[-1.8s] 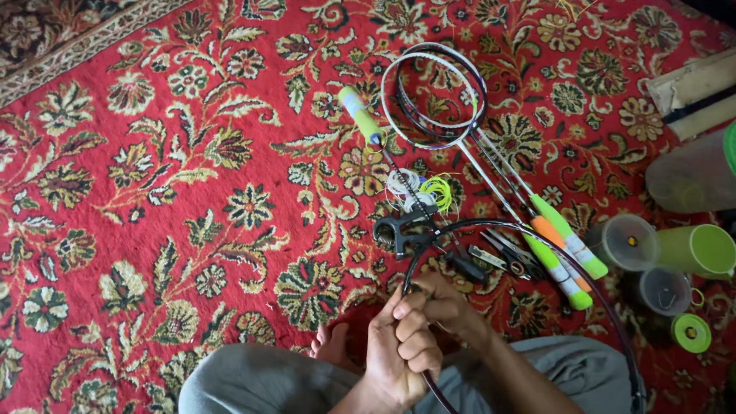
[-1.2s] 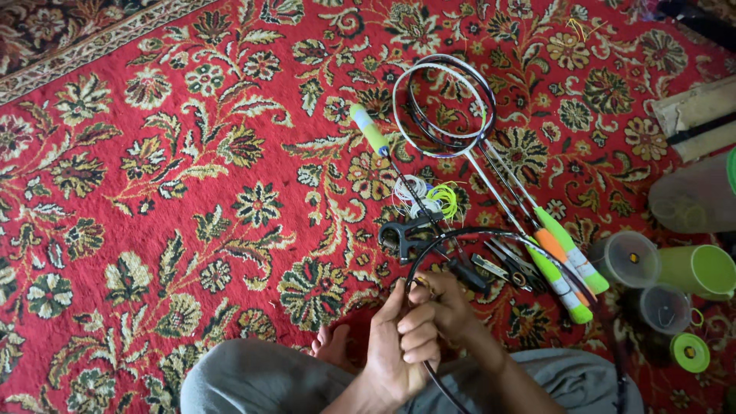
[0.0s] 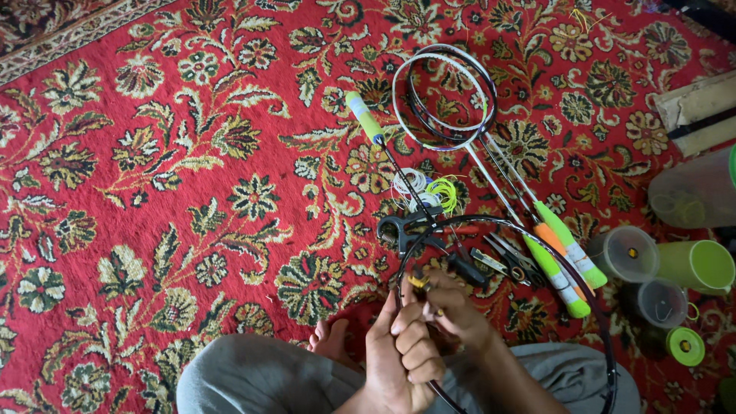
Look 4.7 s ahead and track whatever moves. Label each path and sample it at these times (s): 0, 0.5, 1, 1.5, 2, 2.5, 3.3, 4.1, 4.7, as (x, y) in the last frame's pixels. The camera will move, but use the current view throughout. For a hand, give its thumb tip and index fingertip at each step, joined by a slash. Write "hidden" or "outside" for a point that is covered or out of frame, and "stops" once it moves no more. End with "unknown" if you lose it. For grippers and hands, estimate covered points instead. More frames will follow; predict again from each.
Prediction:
black badminton racket with yellow-green grip: (432, 228) (432, 227) (448, 232) (370, 173) (342, 147) (349, 142) (399, 272) (432, 309) (413, 291)
small yellow and black cutting pliers: (419, 284) (411, 290) (416, 300) (481, 265) (490, 256) (480, 275) hidden (463, 267) (456, 251)
left hand: (391, 294)/(394, 331) (391, 294)/(393, 335) (397, 293)/(399, 339) (328, 247)/(336, 283) (306, 230)/(335, 250) (309, 226)/(338, 220) (407, 258)/(418, 282) (441, 300)/(451, 277) (422, 284)/(427, 256)
right hand: (421, 296)/(431, 301) (406, 297)/(401, 284) (416, 311)/(418, 318) (489, 243)/(450, 242) (468, 265)/(453, 241) (452, 283)/(446, 277) (480, 239)/(471, 238) (453, 275)/(450, 247) (455, 263)/(440, 239)

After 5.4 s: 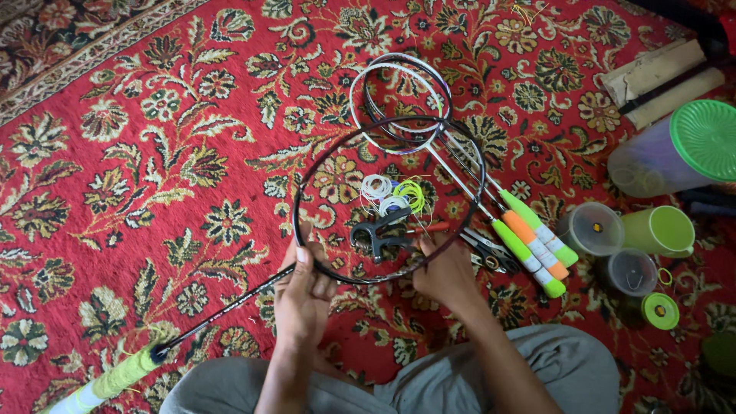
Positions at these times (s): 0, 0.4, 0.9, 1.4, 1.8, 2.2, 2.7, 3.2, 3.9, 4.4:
black badminton racket with yellow-green grip: (301, 262) (292, 263) (294, 266) (286, 273) (283, 274) (281, 271) (294, 261) (298, 184) (359, 134) (353, 135)
small yellow and black cutting pliers: (451, 240) (472, 234) (490, 241) (489, 247) (486, 248) (484, 248) (515, 232) (450, 273) (401, 270) hidden
awl with black handle: hidden (445, 265) (445, 265) (445, 265) (445, 265) (445, 265) (445, 265) (445, 265) (445, 265) (428, 255)
left hand: (305, 253)/(312, 223) (296, 252)/(306, 225) (297, 257)/(311, 245) (292, 266)/(319, 257) (291, 266)/(319, 254) (289, 258)/(316, 254) (295, 245)/(321, 252) (299, 219)/(284, 188) (348, 248)/(345, 235) (349, 246)/(343, 232)
right hand: (421, 266)/(416, 244) (463, 238)/(460, 245) (456, 248)/(456, 228) (454, 252)/(457, 235) (452, 253)/(454, 237) (449, 257)/(453, 237) (499, 242)/(473, 225) (428, 290)/(421, 253) (391, 283)/(398, 266) (424, 271)/(432, 244)

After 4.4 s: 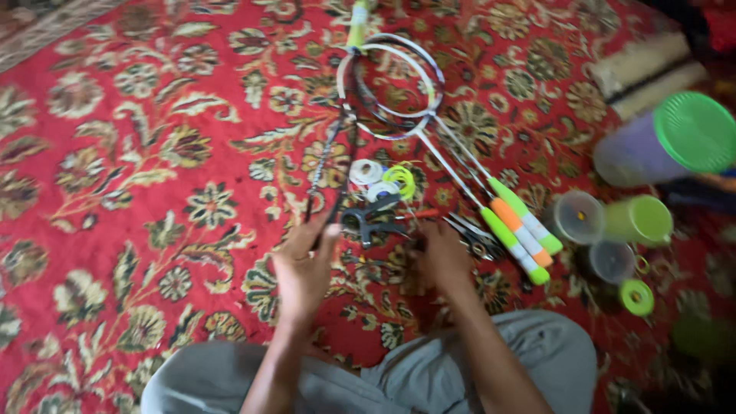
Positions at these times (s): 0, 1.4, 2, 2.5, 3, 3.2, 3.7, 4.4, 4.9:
black badminton racket with yellow-green grip: (345, 113) (334, 126) (334, 137) (333, 144) (321, 150) (314, 159) (323, 157) (326, 162) (310, 169)
awl with black handle: (419, 239) (368, 273) (361, 285) (364, 289) (380, 329) (404, 321) (382, 316) (373, 315) (373, 319)
left hand: (339, 229)/(334, 214) (364, 236)/(355, 223) (366, 243)/(345, 267) (372, 256)/(345, 277) (361, 277)/(352, 257) (341, 283)/(349, 258) (352, 285)/(352, 265) (363, 282)/(347, 308) (353, 288)/(337, 286)
right hand: (413, 255)/(422, 229) (380, 283)/(386, 245) (375, 298)/(381, 262) (380, 299)/(383, 267) (388, 339)/(393, 334) (413, 325)/(414, 313) (393, 328)/(398, 292) (388, 332)/(392, 295) (384, 331)/(387, 300)

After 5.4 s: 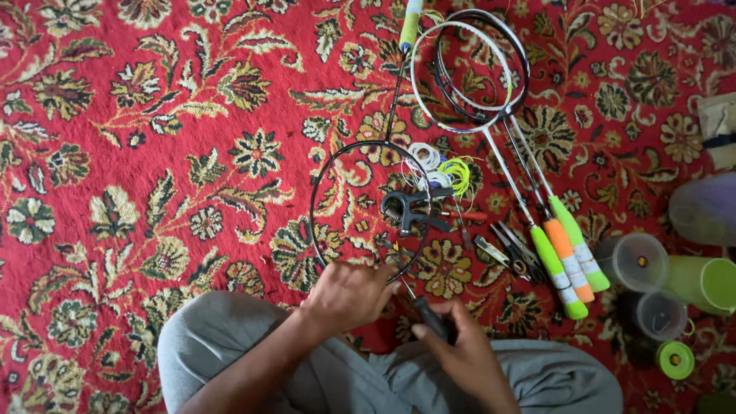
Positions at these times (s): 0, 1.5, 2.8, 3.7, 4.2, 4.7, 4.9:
black badminton racket with yellow-green grip: (386, 141) (390, 137) (391, 146) (388, 154) (389, 155) (409, 114) (444, 114)
awl with black handle: (428, 315) (440, 313) (438, 313) (451, 277) (432, 277) (436, 271) (437, 269)
left hand: (398, 285)/(392, 264) (408, 271)/(397, 276) (409, 282)/(406, 256) (396, 290)/(390, 279) (410, 292)/(398, 284) (348, 244)/(355, 241) (324, 226)/(340, 230)
right hand: (418, 330)/(430, 314) (429, 321)/(438, 284) (434, 321)/(437, 289) (444, 285)/(458, 280) (440, 269)/(446, 260) (439, 267)/(442, 256) (403, 266)/(413, 245)

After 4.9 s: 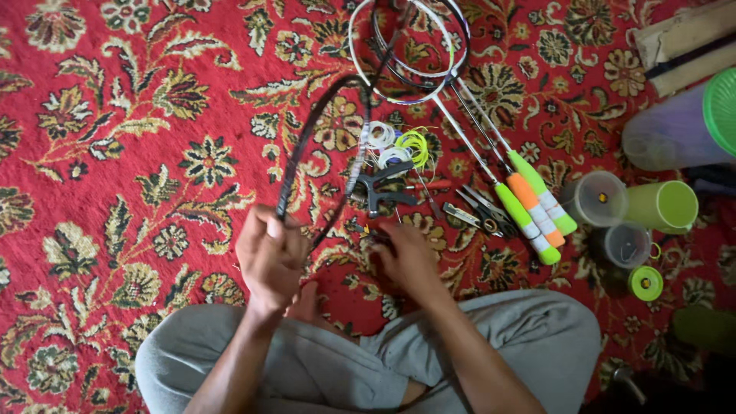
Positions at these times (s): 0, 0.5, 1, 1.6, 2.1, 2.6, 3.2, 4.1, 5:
black badminton racket with yellow-green grip: (370, 86) (424, 124) (439, 126) (452, 126) (455, 165) (457, 167) (456, 172) (460, 172) (466, 173)
small yellow and black cutting pliers: (374, 236) (382, 273) (371, 250) (371, 249) (388, 250) (363, 251) (367, 252) (363, 254) (346, 251)
left hand: (273, 222)/(292, 222) (300, 191)/(318, 202) (341, 214)/(351, 225) (334, 210)/(347, 227) (325, 176)/(343, 183) (336, 186)/(351, 176) (336, 190)/(350, 176) (335, 204)/(353, 179) (328, 214)/(329, 201)
right hand: (373, 247)/(379, 224) (384, 285)/(383, 268) (385, 270)/(377, 238) (383, 272)/(377, 262) (387, 282)/(381, 253) (371, 274)/(363, 241) (372, 261)/(366, 267) (367, 273)/(362, 274) (365, 274)/(349, 263)

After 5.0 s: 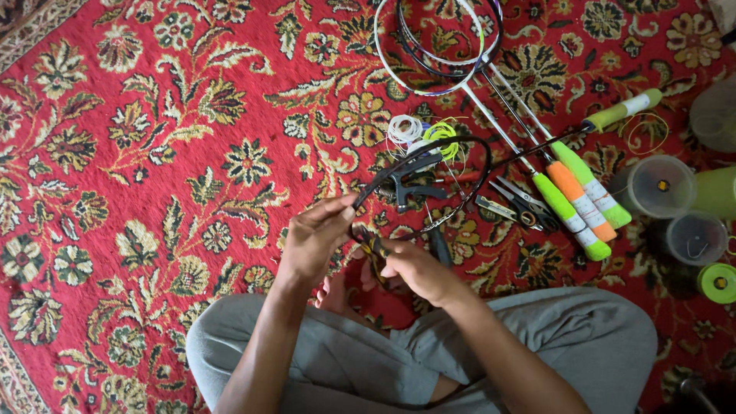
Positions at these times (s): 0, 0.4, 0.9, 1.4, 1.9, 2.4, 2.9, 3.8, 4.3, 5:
black badminton racket with yellow-green grip: (489, 168) (496, 172) (497, 174) (497, 174) (503, 176) (500, 174) (500, 173) (508, 173) stops
small yellow and black cutting pliers: (373, 248) (373, 249) (375, 254) (374, 257) (377, 255) (378, 256) (378, 257) (381, 263) (386, 267) (382, 257)
left hand: (348, 214)/(350, 201) (361, 227)/(361, 209) (361, 232)/(363, 219) (356, 230)/(359, 219) (366, 236)/(367, 221) (361, 232)/(363, 219) (358, 233)/(361, 220) (369, 236)/(371, 221) (376, 245)/(379, 231) (372, 232)/(373, 215)
right hand: (389, 272)/(373, 261) (375, 279)/(378, 288) (385, 278)/(369, 276) (388, 285)/(384, 278) (383, 285)/(376, 279) (401, 280)/(372, 279) (387, 292)/(376, 282) (393, 294)/(389, 290) (388, 300)/(383, 295) (407, 285)/(377, 279)

